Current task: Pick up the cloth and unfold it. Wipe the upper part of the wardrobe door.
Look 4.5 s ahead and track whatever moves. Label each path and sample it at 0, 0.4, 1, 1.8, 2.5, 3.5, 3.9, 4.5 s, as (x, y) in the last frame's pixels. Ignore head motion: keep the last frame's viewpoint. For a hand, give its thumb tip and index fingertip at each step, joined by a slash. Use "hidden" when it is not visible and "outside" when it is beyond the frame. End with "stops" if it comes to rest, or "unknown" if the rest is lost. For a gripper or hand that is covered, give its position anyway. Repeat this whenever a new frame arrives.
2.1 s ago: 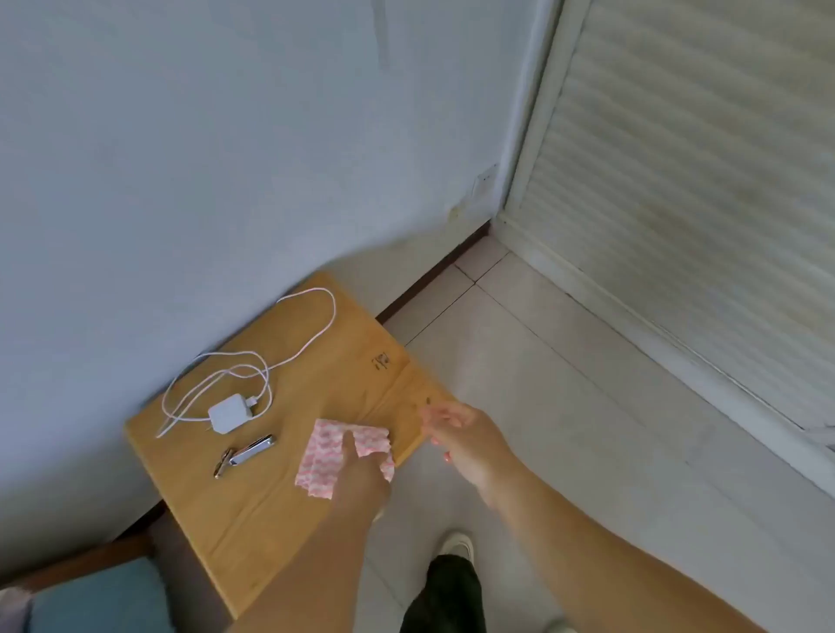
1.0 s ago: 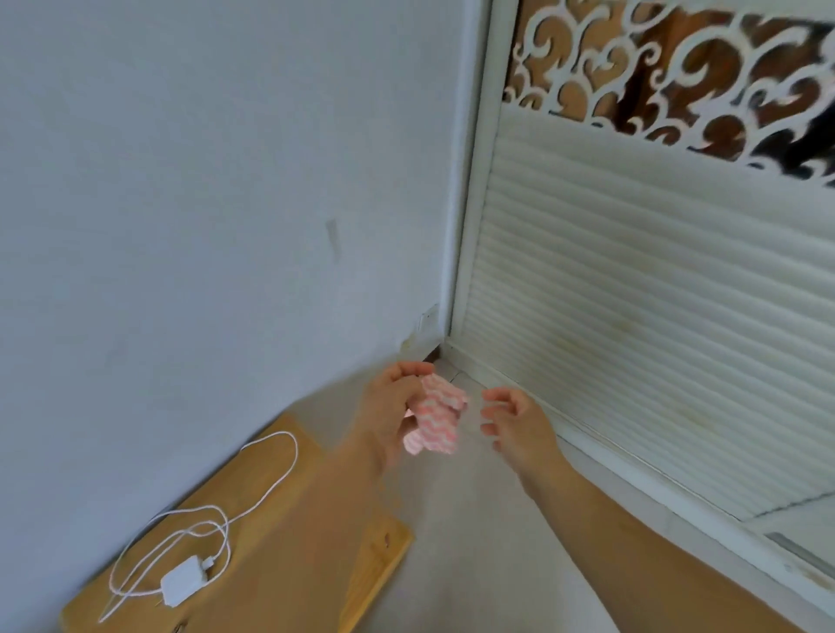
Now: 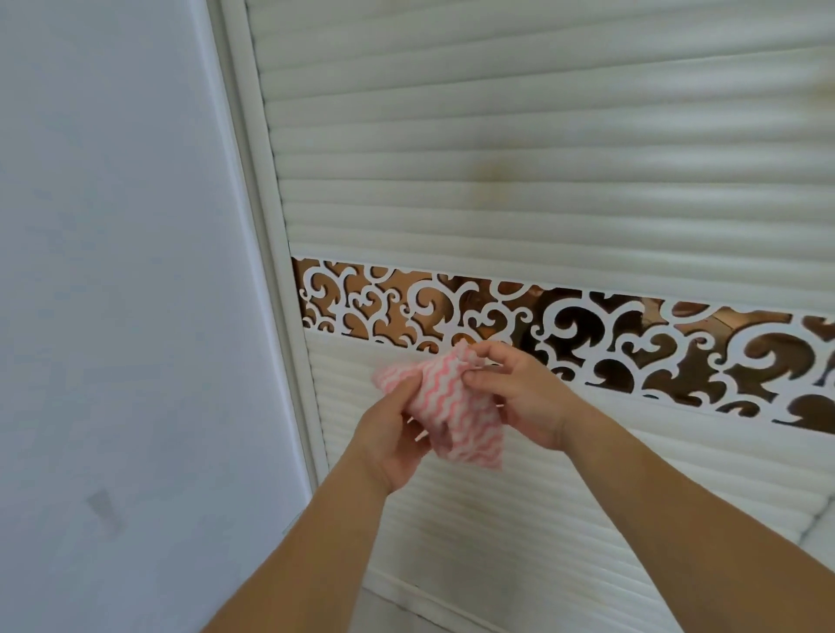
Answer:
pink and white zigzag cloth: (451, 405) (448, 316) (421, 223) (460, 210) (456, 212) outside outside outside
left hand: (422, 371)/(435, 377) (425, 275)/(421, 269) (401, 152)/(396, 146) (436, 205)/(442, 211) (451, 181)/(465, 135) outside outside outside
right hand: (459, 375)/(453, 363) (463, 294)/(465, 285) (426, 180)/(437, 187) (470, 154)/(463, 146) (454, 167)/(465, 134) outside outside outside

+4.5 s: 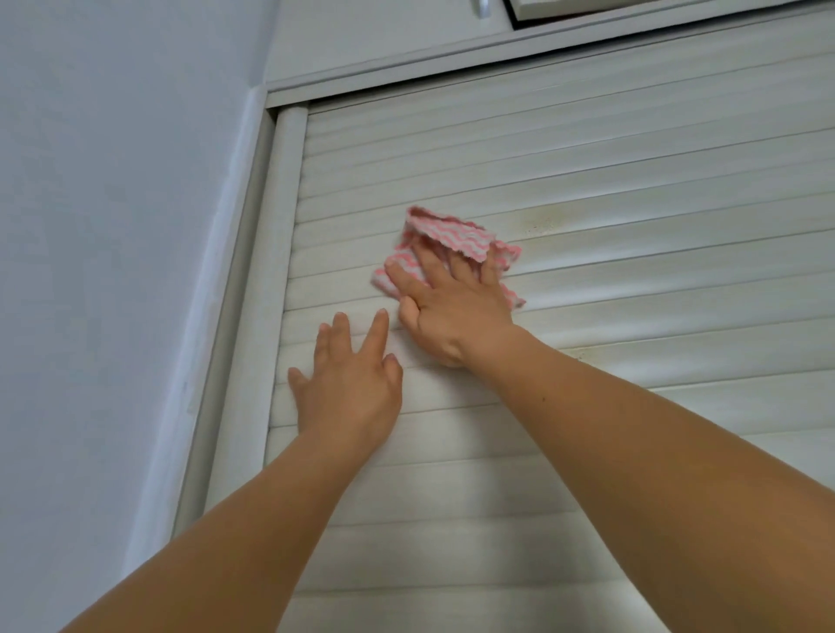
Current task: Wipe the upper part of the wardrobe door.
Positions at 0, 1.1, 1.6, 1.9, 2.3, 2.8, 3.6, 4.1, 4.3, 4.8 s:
pink and white zigzag cloth: (447, 256) (484, 249) (626, 196) (651, 188) (461, 208) (486, 187) (510, 203) (590, 232) (495, 270) (667, 245)
left hand: (389, 348)/(380, 301) (454, 331)/(440, 282) (455, 332)/(446, 287) (455, 329)/(449, 284) (445, 328)/(446, 283) (435, 339)/(428, 289) (437, 349)/(423, 294) (428, 335)/(428, 288) (419, 347)/(426, 289) (431, 336)/(420, 298)
right hand: (403, 293)/(388, 254) (438, 278)/(421, 247) (572, 216)/(563, 185) (583, 205)/(583, 179) (410, 231)/(402, 215) (436, 207)/(434, 186) (473, 232)/(457, 201) (550, 259)/(535, 225) (460, 304)/(438, 271) (619, 277)/(596, 241)

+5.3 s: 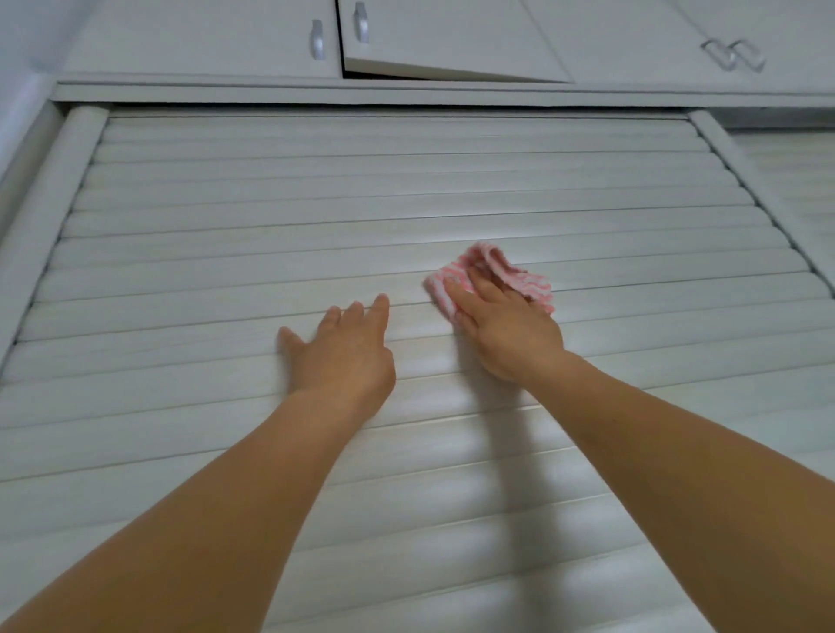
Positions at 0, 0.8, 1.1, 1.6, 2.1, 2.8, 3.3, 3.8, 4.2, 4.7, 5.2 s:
pink and white zigzag cloth: (488, 283) (443, 253) (512, 229) (591, 224) (688, 219) (622, 262) (688, 264) (741, 314) (691, 341) (777, 330) outside
left hand: (371, 339)/(378, 285) (428, 329)/(429, 300) (438, 309)/(433, 276) (530, 295)/(517, 262) (536, 297)/(513, 275) (543, 323)/(530, 276) (557, 330)/(533, 286) (569, 347)/(569, 299) (599, 353)/(584, 312) (593, 358)/(591, 313) (572, 372)/(583, 323)
right hand: (455, 306)/(443, 270) (413, 285)/(394, 253) (478, 249)/(464, 223) (555, 237)/(542, 213) (649, 222)/(643, 202) (586, 279)/(575, 243) (651, 282)/(636, 252) (702, 317)/(697, 289) (673, 370)/(642, 339) (745, 345)/(728, 308) (794, 356)/(789, 328)

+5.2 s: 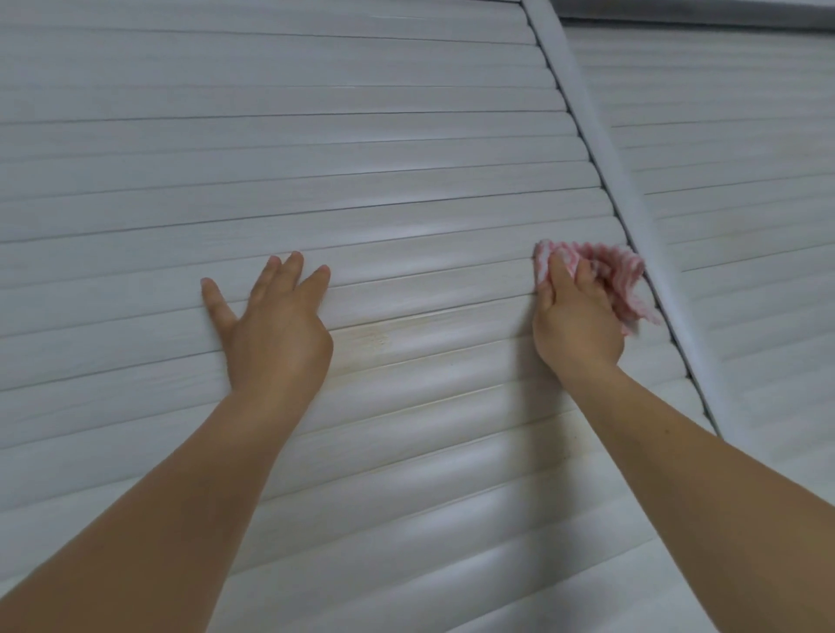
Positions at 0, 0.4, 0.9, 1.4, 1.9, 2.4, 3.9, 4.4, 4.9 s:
pink and white zigzag cloth: (591, 278) (468, 300) (321, 333) (312, 342) (481, 338) (255, 400) (95, 358) outside outside
left hand: (288, 309)/(315, 252) (214, 362)/(250, 291) (136, 434)/(186, 364) (145, 434)/(168, 359) (147, 438)/(177, 377) (118, 441)/(177, 381) outside outside outside
right hand: (549, 278)/(559, 249) (427, 315)/(436, 273) (260, 374)/(282, 321) (269, 384)/(275, 349) (436, 337)/(447, 301) (231, 466)/(215, 419) (50, 403)/(61, 354) outside outside

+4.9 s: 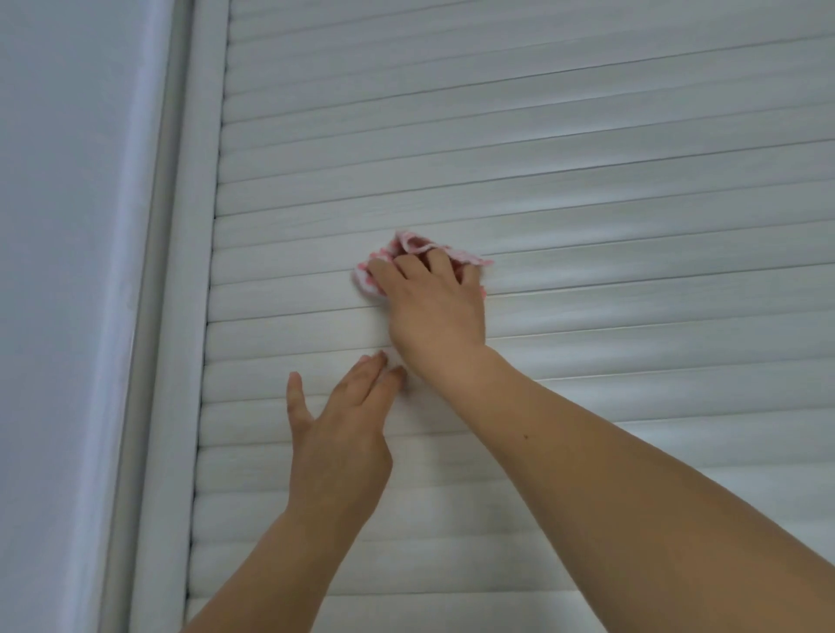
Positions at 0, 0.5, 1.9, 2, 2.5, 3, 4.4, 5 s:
pink and white zigzag cloth: (420, 265) (588, 253) (580, 280) (549, 282) (523, 286) (388, 300) (493, 283) (312, 322)
left hand: (352, 425)/(393, 370) (356, 421)/(390, 371) (353, 418)/(386, 373) (352, 415)/(385, 373) (339, 406)/(377, 376) (262, 398)/(310, 365) (249, 408)/(286, 379) (242, 406)/(289, 377)
right hand: (396, 286)/(371, 246) (559, 274)/(543, 234) (541, 299)/(535, 300) (516, 308)/(513, 308) (485, 313)/(485, 303) (359, 339)/(356, 323) (495, 254)/(505, 246) (304, 297)/(299, 297)

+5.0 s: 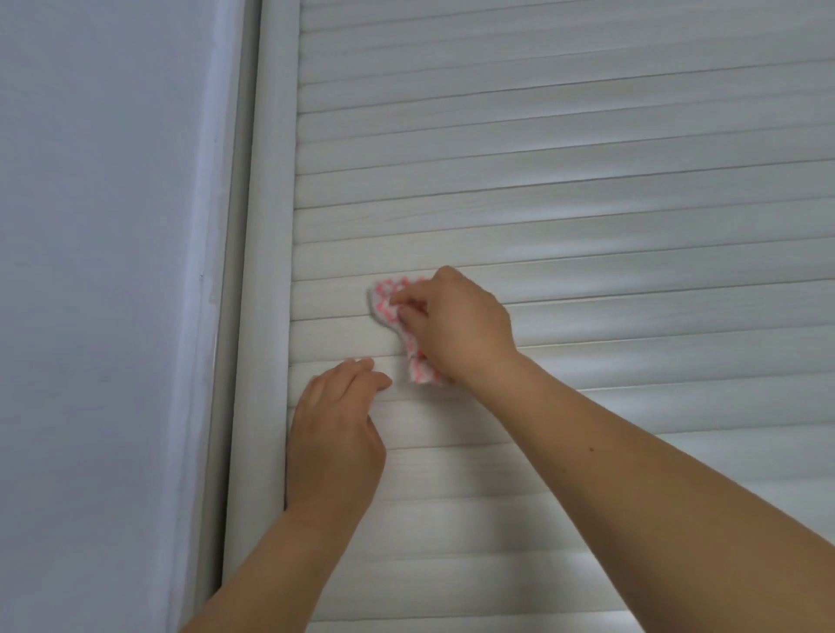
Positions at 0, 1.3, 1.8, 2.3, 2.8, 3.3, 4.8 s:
pink and white zigzag cloth: (407, 322) (343, 366) (356, 379) (413, 349) (590, 358) (635, 350) (598, 408)
left hand: (345, 410)/(382, 380) (272, 433)/(294, 408) (290, 452)/(312, 429) (295, 477)/(324, 437) (365, 471)/(395, 430) (361, 459)/(393, 426) (328, 487)/(352, 446)
right hand: (403, 296)/(390, 296) (322, 408)/(307, 390) (326, 419)/(315, 392) (392, 384)/(387, 356) (546, 364)/(549, 342) (599, 334)/(614, 337) (593, 410)/(608, 370)

